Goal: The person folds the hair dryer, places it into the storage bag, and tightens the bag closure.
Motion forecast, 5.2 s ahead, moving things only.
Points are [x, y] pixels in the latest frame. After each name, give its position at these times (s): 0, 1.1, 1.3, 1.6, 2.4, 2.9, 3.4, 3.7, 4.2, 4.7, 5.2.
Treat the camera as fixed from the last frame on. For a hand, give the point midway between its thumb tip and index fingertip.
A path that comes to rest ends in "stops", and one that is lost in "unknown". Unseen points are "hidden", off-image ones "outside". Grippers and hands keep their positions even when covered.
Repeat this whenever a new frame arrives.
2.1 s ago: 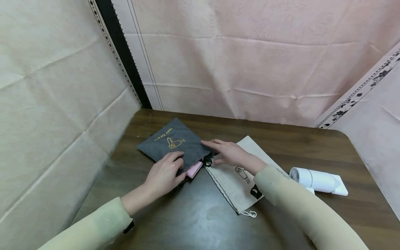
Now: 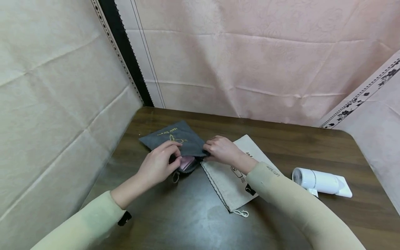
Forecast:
dark gray drawstring bag: [175, 141] [174, 144] [174, 143] [177, 140] [184, 138] [184, 143] [182, 150] [183, 151] [183, 151] [184, 152] [184, 148]
left hand: [178, 159] [172, 174] [169, 173] [162, 164] [157, 148] [161, 159] [171, 178] [173, 184] [173, 189] [176, 188] [173, 180]
right hand: [204, 156] [207, 148] [208, 147] [208, 140] [212, 131] [215, 142] [217, 158] [219, 159] [224, 166] [228, 165] [230, 156]

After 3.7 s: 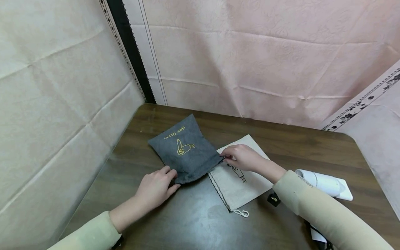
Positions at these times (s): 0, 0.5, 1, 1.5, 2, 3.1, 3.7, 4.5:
dark gray drawstring bag: [185, 149] [186, 150] [187, 150] [187, 146] [189, 142] [187, 140] [185, 143] [179, 150]
pink hair dryer: hidden hidden hidden [195, 167] [197, 147] hidden hidden hidden
left hand: [175, 182] [175, 187] [177, 186] [175, 179] [152, 157] [129, 147] [121, 151] [136, 149]
right hand: [221, 159] [227, 165] [230, 165] [233, 155] [247, 138] [265, 141] [263, 154] [235, 153]

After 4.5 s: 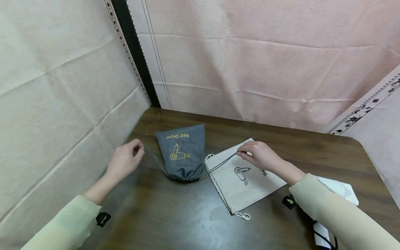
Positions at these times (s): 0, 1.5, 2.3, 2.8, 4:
dark gray drawstring bag: [182, 151] [184, 146] [186, 142] stops
beige drawstring bag: [244, 174] [244, 174] [244, 173] [249, 168] [251, 162]
left hand: [141, 150] [185, 162] [181, 155] [180, 154] [212, 162]
right hand: [236, 155] [234, 184] [243, 193] [251, 187] [279, 180]

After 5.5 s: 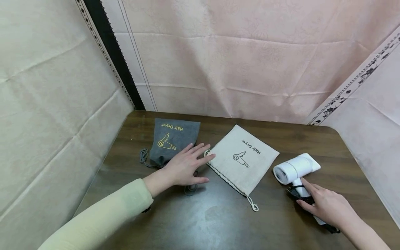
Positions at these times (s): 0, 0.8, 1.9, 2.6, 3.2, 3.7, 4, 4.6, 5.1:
white hair dryer with black cord: [299, 178] [296, 175] [255, 169] [229, 180] [227, 181] [228, 182] [228, 183] [228, 182] [230, 186]
left hand: [211, 168] [209, 177] [200, 179] [195, 184] [202, 183] [213, 182] [218, 184] [220, 184] [221, 190]
right hand: [298, 191] [299, 187] [266, 180] [240, 189] [239, 189] [247, 187] [252, 186] [254, 187] [254, 182]

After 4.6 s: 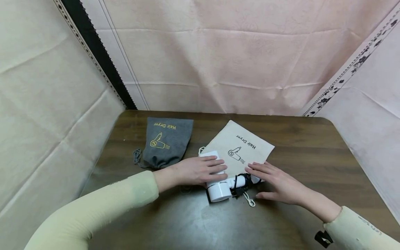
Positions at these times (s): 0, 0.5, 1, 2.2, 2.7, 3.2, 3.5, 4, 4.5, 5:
white hair dryer with black cord: [224, 181] [226, 185] [229, 181] [227, 172] [225, 169] [225, 169] [225, 169] [224, 169] [220, 171] [220, 172]
right hand: [250, 183] [250, 179] [253, 161] [238, 139] [233, 136] [231, 135] [229, 135] [225, 138] [221, 141] [219, 143]

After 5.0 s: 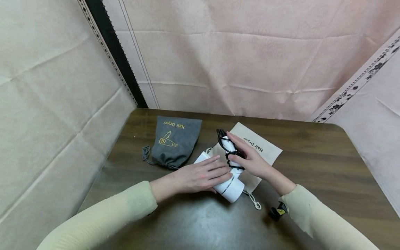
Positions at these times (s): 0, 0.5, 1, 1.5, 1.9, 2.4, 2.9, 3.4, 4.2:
beige drawstring bag: [244, 156] [244, 156] [244, 156] [244, 156] [244, 156] [244, 156] [245, 154] [253, 149] [254, 148]
white hair dryer with black cord: [226, 172] [224, 172] [223, 172] [222, 174] [222, 174] [214, 177] [211, 180] [214, 179] [215, 173]
left hand: [222, 183] [220, 183] [219, 184] [219, 183] [220, 181] [212, 183] [208, 187] [211, 185] [204, 170]
right hand: [226, 144] [223, 143] [221, 145] [218, 151] [221, 152] [231, 156] [235, 172] [245, 167] [243, 167]

